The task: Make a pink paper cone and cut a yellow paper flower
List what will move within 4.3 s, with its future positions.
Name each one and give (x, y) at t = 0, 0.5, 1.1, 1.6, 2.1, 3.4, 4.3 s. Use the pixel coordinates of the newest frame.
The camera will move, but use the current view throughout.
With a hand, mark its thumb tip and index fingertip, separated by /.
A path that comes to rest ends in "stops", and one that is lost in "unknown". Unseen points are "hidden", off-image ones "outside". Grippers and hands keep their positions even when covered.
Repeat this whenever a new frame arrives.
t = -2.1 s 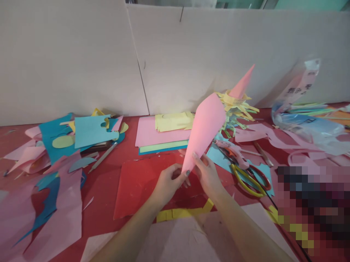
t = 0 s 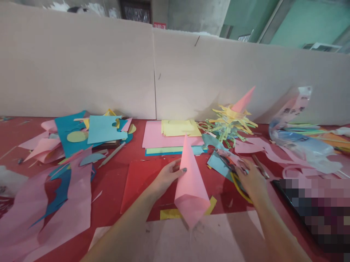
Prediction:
pink paper cone: (191, 186) (191, 185) (191, 184) (187, 177) (189, 173) (185, 174) (184, 174)
pink glue gun: (235, 159) (248, 159) (231, 157) (238, 162) stops
left hand: (187, 169)/(187, 160) (186, 168)/(186, 159) (185, 168)/(186, 159) (184, 166)/(182, 156) (185, 167)/(184, 160) (180, 179)/(178, 175) (179, 179)/(177, 178)
right hand: (237, 166)/(239, 160) (251, 166)/(253, 160) (239, 157)/(237, 151) (195, 163)/(187, 170) (193, 166)/(188, 164) (191, 176)/(189, 173) (194, 178)/(187, 174)

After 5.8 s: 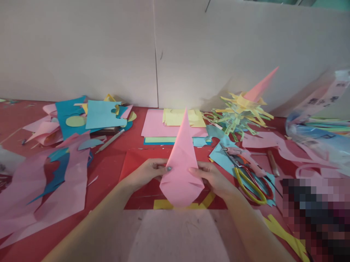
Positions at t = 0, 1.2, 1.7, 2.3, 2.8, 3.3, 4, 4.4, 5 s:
pink paper cone: (183, 164) (183, 189) (181, 185) (180, 185) (174, 174) (177, 184) (181, 186) (180, 188) (179, 190)
left hand: (172, 169)/(177, 165) (171, 168)/(174, 168) (173, 167)/(175, 161) (171, 163)/(170, 171) (163, 154)/(163, 159) (168, 159)/(169, 164) (172, 163)/(174, 167) (176, 170)/(175, 172) (174, 165)/(167, 174)
right hand: (191, 170)/(183, 167) (197, 169)/(190, 166) (191, 164)/(188, 169) (193, 164)/(187, 160) (209, 175)/(217, 181) (202, 156)/(195, 146) (188, 166)/(192, 172) (187, 168)/(193, 174) (187, 167)/(188, 173)

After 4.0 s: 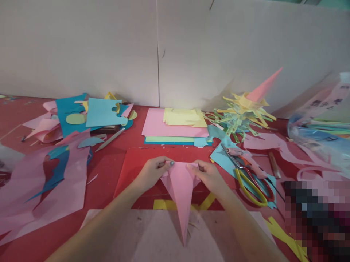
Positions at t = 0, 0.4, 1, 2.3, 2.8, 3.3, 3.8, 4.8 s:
pink paper cone: (181, 186) (181, 189) (180, 190) (177, 190) (179, 186) (179, 187) (177, 193) (177, 181)
left hand: (173, 163)/(174, 167) (177, 170)/(175, 172) (174, 164)/(168, 174) (175, 165)/(174, 171) (172, 161)/(168, 169) (172, 161)/(167, 169) (175, 168)/(172, 175) (167, 156)/(159, 168)
right hand: (189, 166)/(193, 173) (188, 168)/(194, 175) (188, 167)/(188, 173) (185, 166)/(182, 170) (186, 163)/(184, 168) (187, 163)/(184, 167) (182, 167)/(181, 173) (186, 158)/(184, 164)

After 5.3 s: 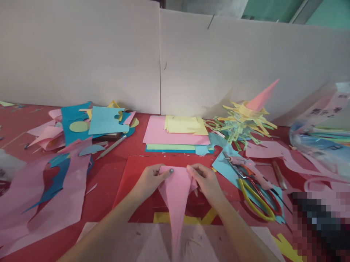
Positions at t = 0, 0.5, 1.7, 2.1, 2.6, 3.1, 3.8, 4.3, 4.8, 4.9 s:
pink paper cone: (177, 192) (177, 194) (180, 204) (178, 203) (178, 199) (179, 193) stops
left hand: (173, 170)/(164, 179) (173, 171)/(166, 179) (176, 182)/(177, 188) (176, 180)/(176, 186) (174, 173)/(168, 183) (168, 167)/(159, 179) (170, 170)/(165, 180) (175, 176)/(174, 180) (173, 172)/(170, 180) (171, 169)/(164, 180)
right hand: (189, 167)/(190, 176) (188, 169)/(190, 179) (183, 179)/(185, 188) (183, 178)/(183, 187) (187, 172)/(197, 184) (189, 168)/(198, 181) (189, 169)/(195, 181) (183, 175)/(189, 184) (187, 172)/(189, 182) (189, 170)/(193, 183)

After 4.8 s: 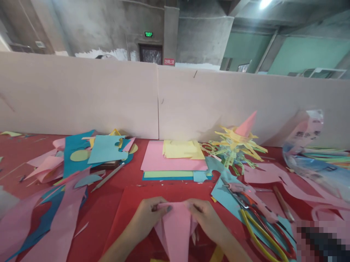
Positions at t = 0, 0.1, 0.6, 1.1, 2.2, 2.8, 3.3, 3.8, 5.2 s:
pink paper cone: (177, 228) (176, 228) (181, 219) (177, 230) (176, 205) (176, 211) (177, 211) (178, 202) (175, 238)
left hand: (170, 205)/(167, 214) (168, 201)/(162, 215) (163, 195)/(165, 203) (165, 196)/(156, 211) (164, 197)/(162, 206) (171, 207)/(171, 208) (168, 205)/(175, 202) (163, 204)/(171, 198) (167, 207)/(172, 197)
right hand: (185, 204)/(188, 217) (186, 202)/(192, 218) (191, 195)/(195, 211) (189, 197)/(182, 210) (190, 197)/(191, 211) (182, 210)/(180, 209) (186, 203)/(181, 200) (192, 202)/(185, 196) (186, 203)/(178, 198)

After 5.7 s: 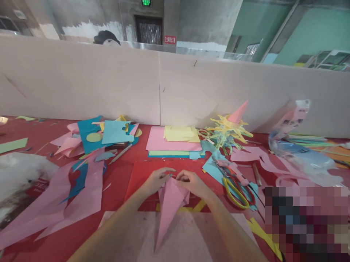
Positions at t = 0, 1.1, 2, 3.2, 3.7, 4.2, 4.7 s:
pink paper cone: (171, 202) (172, 167) (172, 168) (172, 167) (172, 167) (175, 160) hidden
scissors with yellow and red handles: (234, 188) (234, 188) (234, 188) (228, 176) (192, 165) (201, 166) (200, 168)
pink glue gun: (232, 168) (232, 168) (237, 163) (233, 165) stops
left hand: (172, 176)/(174, 172) (170, 170)/(170, 174) (170, 170)/(170, 173) (171, 169)/(171, 172) (172, 169)/(171, 171) (171, 160)/(169, 156) unknown
right hand: (177, 181)/(177, 181) (192, 168)/(190, 171) (240, 170)/(243, 176) (228, 180)/(230, 178) (185, 161)/(192, 163) (194, 160)/(197, 164) (193, 159)/(196, 165)

